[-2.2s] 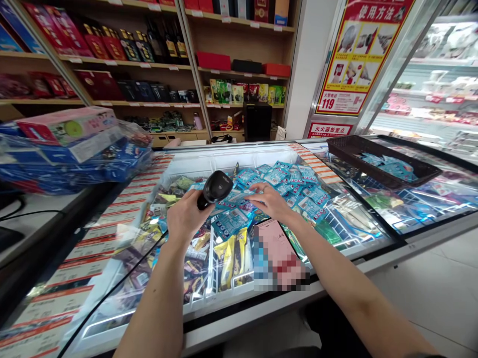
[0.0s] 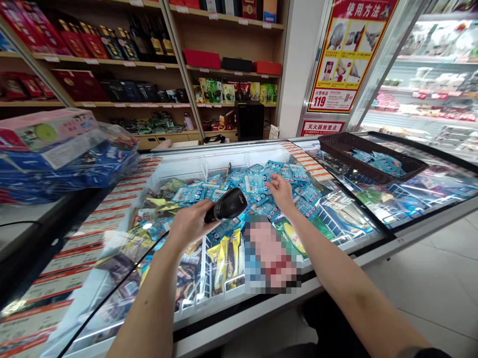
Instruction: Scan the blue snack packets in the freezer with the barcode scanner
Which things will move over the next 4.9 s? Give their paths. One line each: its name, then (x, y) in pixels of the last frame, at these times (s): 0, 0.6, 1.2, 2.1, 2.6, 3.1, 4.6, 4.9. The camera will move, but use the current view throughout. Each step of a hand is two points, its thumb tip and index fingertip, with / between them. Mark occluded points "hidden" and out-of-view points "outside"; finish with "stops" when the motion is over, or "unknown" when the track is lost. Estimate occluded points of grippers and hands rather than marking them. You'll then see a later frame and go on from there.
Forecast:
black barcode scanner: (228, 206) (217, 198) (213, 196) (204, 194) (204, 194) (215, 196) (229, 201) (218, 195)
blue snack packet: (257, 184) (267, 178) (261, 181) hidden hidden hidden hidden hidden
blue snack packet: (228, 227) (228, 227) (228, 227) (228, 227) (222, 216) (250, 186) (252, 185) (262, 176)
left hand: (219, 218)/(215, 213) (211, 212)/(205, 205) (210, 209)/(201, 204) (200, 209)/(194, 204) (201, 209)/(194, 204) (209, 211)/(201, 206) (221, 215)/(217, 207) (213, 210)/(207, 203)
right hand: (267, 182)/(268, 178) (273, 179)/(281, 168) (270, 182)/(271, 174) (226, 227)/(233, 212) (231, 220)/(235, 210) (257, 190)/(263, 188) (259, 186)/(263, 183) (271, 178)/(277, 174)

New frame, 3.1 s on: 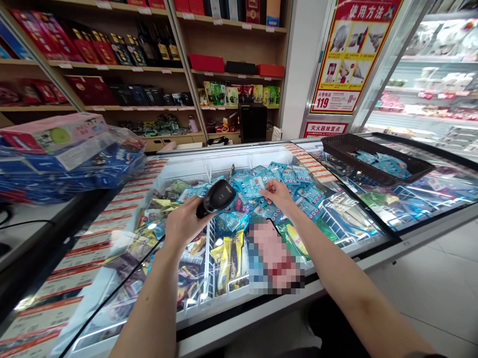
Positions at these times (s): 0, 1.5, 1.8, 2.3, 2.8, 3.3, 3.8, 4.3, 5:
black barcode scanner: (219, 197) (232, 202) (222, 195) (210, 193) (201, 191) (202, 190) (217, 194) (224, 197) (233, 201)
blue snack packet: (253, 187) (256, 186) (265, 178) (266, 176) hidden hidden hidden hidden hidden
blue snack packet: hidden hidden hidden hidden (222, 203) (223, 203) (253, 188) stops
left hand: (214, 211)/(206, 206) (225, 215)/(221, 208) (217, 211)/(211, 204) (207, 207)/(200, 203) (199, 206)/(192, 203) (200, 206)/(193, 202) (215, 210)/(207, 205) (220, 211)/(212, 207) (225, 215)/(221, 207)
right hand: (260, 191)/(266, 189) (263, 187)/(266, 184) (274, 179)/(280, 175) (279, 180)/(282, 175) (232, 203)/(237, 194) (225, 202)/(228, 188) (264, 186)/(265, 184) stops

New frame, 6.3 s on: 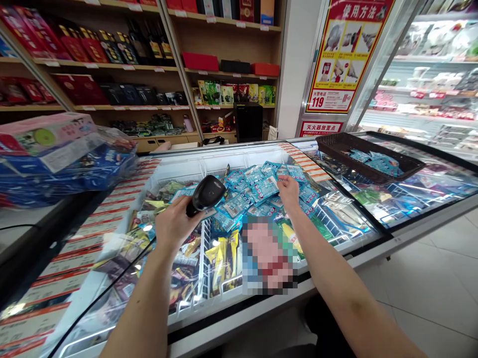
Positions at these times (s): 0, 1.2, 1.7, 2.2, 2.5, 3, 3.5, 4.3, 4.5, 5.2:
black barcode scanner: (207, 194) (176, 200) (165, 199) (158, 198) (163, 201) (188, 202) (219, 206) stops
blue snack packet: (267, 188) (254, 193) hidden hidden hidden hidden hidden hidden hidden hidden
blue snack packet: hidden hidden (195, 197) (195, 197) (197, 194) (230, 183) (247, 183) (247, 186) (247, 187) (254, 180)
left hand: (204, 209)/(196, 203) (174, 214)/(166, 209) (164, 215)/(154, 211) (158, 215)/(150, 211) (162, 216)/(154, 213) (181, 219)/(177, 209) (209, 218)/(208, 209) (215, 217)/(212, 208) stops
right hand: (279, 182)/(279, 177) (264, 188)/(261, 185) (222, 194)/(219, 191) (190, 202)/(199, 188) (199, 202)/(204, 187) (244, 181)/(246, 179) (260, 182)/(260, 179) (259, 183)/(259, 180) (258, 184)/(259, 180) (266, 178)/(268, 171)

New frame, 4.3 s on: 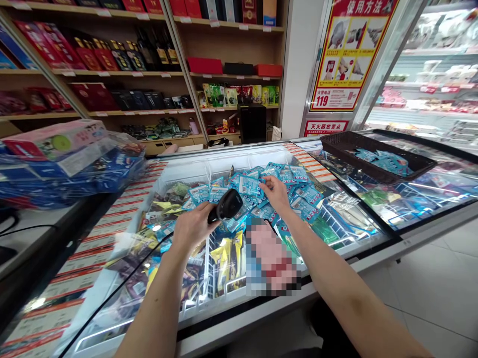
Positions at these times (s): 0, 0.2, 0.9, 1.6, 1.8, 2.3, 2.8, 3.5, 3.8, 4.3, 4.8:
black barcode scanner: (227, 206) (228, 206) (225, 204) (198, 200) (193, 198) (187, 198) (187, 198) (216, 202) (224, 205) stops
blue snack packet: (250, 187) (250, 188) (256, 182) (271, 175) (267, 174) hidden hidden hidden hidden hidden hidden
blue snack packet: hidden hidden hidden hidden hidden (214, 197) (219, 193) (242, 188) (244, 192) (245, 189) (245, 188)
left hand: (219, 218)/(216, 209) (219, 218)/(217, 209) (216, 217)/(214, 208) (193, 213)/(187, 206) (190, 212)/(182, 205) (183, 212)/(176, 204) (184, 213)/(178, 205) (209, 215)/(206, 206) (214, 219)/(214, 207) stops
right hand: (261, 184)/(263, 181) (261, 185)/(262, 182) (269, 180)/(271, 172) (277, 179)/(281, 171) (264, 183)/(263, 176) (214, 201)/(218, 186) (220, 195)/(224, 185) (252, 190)/(254, 188) stops

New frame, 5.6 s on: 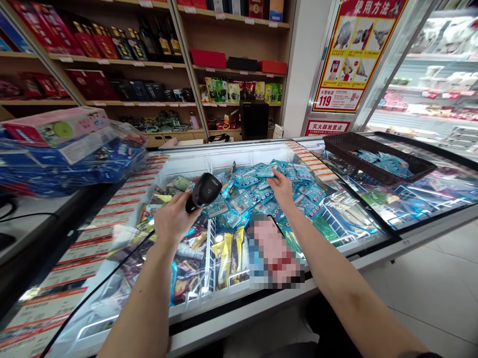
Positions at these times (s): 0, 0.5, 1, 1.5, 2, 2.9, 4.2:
black barcode scanner: (205, 191) (199, 192) (195, 190) (197, 190) (221, 197) (242, 199) (241, 198)
blue snack packet: hidden hidden (215, 207) (220, 200) (265, 181) stops
left hand: (201, 205)/(194, 196) (198, 204)/(190, 198) (194, 203)/(186, 199) (194, 204)/(187, 198) (216, 211)/(210, 202) (235, 211)/(232, 202) (234, 209)/(230, 201)
right hand: (269, 179)/(271, 169) (266, 181)/(270, 166) (226, 200)/(220, 189) (219, 193)/(223, 186) (273, 183)/(275, 178) (276, 178)/(278, 175) (274, 179)/(277, 175)

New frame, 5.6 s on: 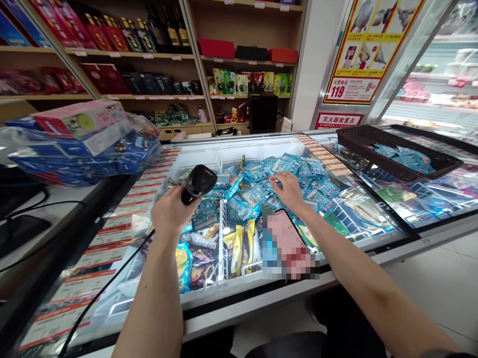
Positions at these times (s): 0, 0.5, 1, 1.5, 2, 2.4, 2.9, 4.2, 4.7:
black barcode scanner: (199, 183) (178, 185) (178, 186) (194, 186) (227, 190) (254, 189) (257, 190) (241, 183) (225, 180)
blue snack packet: (207, 212) (207, 212) (207, 212) (233, 196) (270, 170) (277, 168) (274, 173) (292, 162) (286, 167)
left hand: (199, 197)/(190, 193) (181, 199)/(172, 197) (180, 199)/(172, 197) (194, 200)/(186, 195) (222, 205)/(216, 196) (246, 200)/(245, 190) (248, 200)/(246, 191) (236, 195)/(230, 188) (223, 193)/(216, 188)
right hand: (272, 182)/(269, 180) (219, 210)/(218, 205) (202, 223)/(210, 201) (231, 194)/(239, 186) (283, 172)/(284, 173) (291, 168)/(290, 170) (287, 171)/(287, 172) (296, 167)/(305, 160) (299, 168)/(303, 163)

